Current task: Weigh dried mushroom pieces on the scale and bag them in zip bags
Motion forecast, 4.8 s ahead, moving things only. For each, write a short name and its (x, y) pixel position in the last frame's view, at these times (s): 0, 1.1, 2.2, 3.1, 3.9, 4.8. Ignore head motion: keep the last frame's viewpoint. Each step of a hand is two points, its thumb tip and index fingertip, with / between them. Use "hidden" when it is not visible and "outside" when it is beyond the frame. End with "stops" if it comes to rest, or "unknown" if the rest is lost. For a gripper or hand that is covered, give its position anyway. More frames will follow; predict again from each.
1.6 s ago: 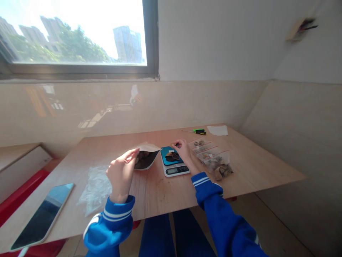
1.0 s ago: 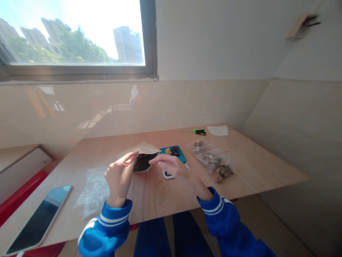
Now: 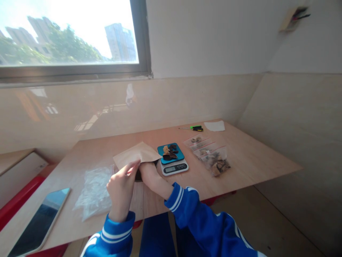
brown kraft paper pouch: (136, 158) (135, 160) (137, 166) stops
left hand: (136, 165)/(136, 161) (130, 164)/(131, 162) (138, 180)/(138, 173) (132, 178)/(132, 172) (130, 177)/(130, 173) (136, 180)/(135, 174)
right hand: (139, 167)/(131, 171) (186, 163)/(181, 160) (138, 176)/(125, 175) (145, 187)/(137, 190) (179, 146)/(177, 145) unknown

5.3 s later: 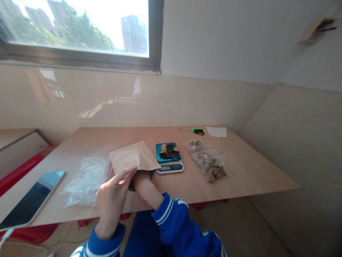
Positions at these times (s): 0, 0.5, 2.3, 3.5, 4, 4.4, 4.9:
brown kraft paper pouch: (133, 159) (131, 160) (131, 153) (134, 152) (133, 155) stops
left hand: (130, 174)/(131, 168) (124, 171)/(126, 167) (96, 176)/(95, 174) (121, 153)/(126, 147) (128, 160)/(133, 154) (130, 160)/(134, 155) (131, 162)/(134, 157)
right hand: (129, 172)/(119, 174) (137, 191)/(132, 192) (192, 181)/(183, 181) (133, 172)/(126, 171) unknown

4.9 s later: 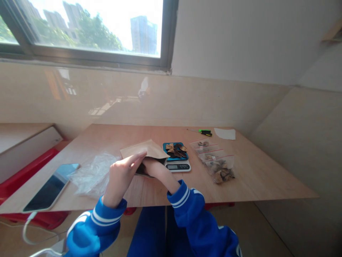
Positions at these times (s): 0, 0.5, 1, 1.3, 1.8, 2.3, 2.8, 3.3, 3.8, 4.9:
clear zip bag with red seal: hidden hidden hidden hidden hidden (100, 174) (158, 156) (162, 164) (155, 171) (163, 164)
left hand: (142, 158)/(145, 154) (134, 155)/(136, 150) (132, 158)/(135, 153) (132, 159)/(135, 154) (137, 169)/(141, 165) (109, 174)/(112, 171) (155, 186)/(161, 169) (162, 189)/(168, 174) (139, 168)/(137, 156) (158, 163)/(157, 159)
right hand: (140, 163)/(132, 161) (174, 161)/(174, 155) (173, 158)/(169, 156) (180, 162)/(175, 158) (193, 181)/(186, 179) (198, 184)/(192, 182) (163, 180)/(160, 167) (169, 176)/(165, 176) (175, 169)/(174, 168) (182, 150)/(178, 149)

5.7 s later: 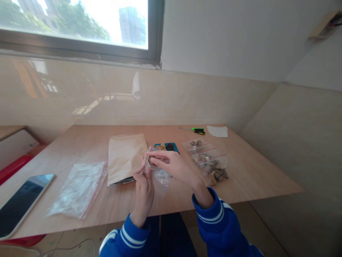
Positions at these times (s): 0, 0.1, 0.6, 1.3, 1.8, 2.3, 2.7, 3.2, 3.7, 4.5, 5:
clear zip bag with red seal: (157, 168) (155, 170) (148, 172) (147, 171) (148, 171) (152, 168) (152, 172) (147, 175) (147, 176) (149, 181) (173, 193)
bunch of dried mushroom pieces: (167, 147) (167, 148) (165, 150) (168, 151) (167, 148) (153, 154) (145, 163) (144, 178) (145, 181) (152, 196) (177, 214)
left hand: (148, 169)/(146, 162) (145, 170)/(142, 162) (137, 170)/(135, 168) (136, 170)/(134, 170) (138, 170)/(137, 167) (143, 166)/(139, 160) (142, 169)/(138, 165) (135, 171)/(131, 169) (136, 170)/(133, 167) (136, 179)/(132, 179) (151, 181)/(150, 172)
right hand: (152, 159)/(144, 154) (161, 148)/(152, 144) (159, 159)/(161, 146) (168, 154)/(166, 150) (169, 148)/(169, 144) (156, 155)/(154, 149) (147, 158)/(143, 153) (156, 152)/(156, 146) (164, 145)/(164, 138) (162, 183)/(165, 163) (190, 191)/(177, 181)

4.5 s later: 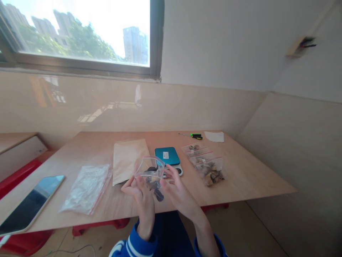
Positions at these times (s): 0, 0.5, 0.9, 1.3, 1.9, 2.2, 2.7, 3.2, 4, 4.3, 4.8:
clear zip bag with red seal: (151, 178) (171, 187) (172, 198) (172, 198) (177, 196) (178, 197) (176, 198) (171, 197) (175, 200) (175, 198) (174, 197)
bunch of dried mushroom pieces: (154, 185) (171, 193) (170, 204) (170, 204) (174, 201) (175, 201) (174, 202) (171, 200) (174, 205) (173, 203) (172, 200)
left hand: (140, 175)/(137, 177) (152, 176)/(152, 170) (152, 182)/(152, 185) (151, 184)/(151, 186) (153, 185)/(155, 182) (153, 187)/(154, 185) (148, 186)/(151, 188) (150, 187)/(148, 186) (155, 188)/(153, 189) (158, 187)/(154, 186) (160, 186)/(158, 184)
right hand: (162, 178)/(164, 163) (186, 183)/(175, 177) (192, 182)/(183, 179) (195, 180)/(192, 181) (204, 180)/(198, 181) (207, 181)/(201, 183) (204, 181)/(197, 183) (192, 184)/(187, 184) (197, 183)/(194, 184) (194, 184)/(188, 183) (187, 185)/(184, 183)

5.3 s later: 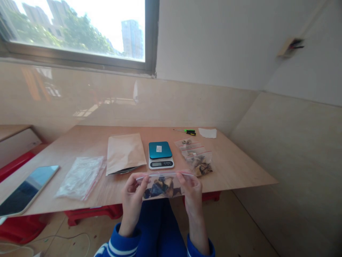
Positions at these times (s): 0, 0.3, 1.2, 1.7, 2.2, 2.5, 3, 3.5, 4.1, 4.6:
bunch of dried mushroom pieces: (161, 188) (159, 187) (160, 189) (160, 192) (161, 191) (161, 191) (160, 192) (159, 193) (158, 192) (162, 196)
left hand: (148, 177)/(147, 177) (144, 176)/(144, 177) (146, 179)/(146, 178) (148, 181)/(149, 183) (151, 181)/(150, 184) (149, 181)/(149, 182) (155, 181)/(155, 182) (156, 184)/(156, 182) (156, 181)/(157, 181) (151, 175)/(155, 189)
right hand: (177, 173)/(176, 174) (174, 176)/(172, 171) (173, 176)/(173, 180) (167, 182)/(166, 179) (170, 181)/(169, 182) (168, 182)/(167, 181) (163, 180)/(163, 180) (164, 181)/(164, 176) (160, 178)/(164, 177) (177, 170)/(173, 170)

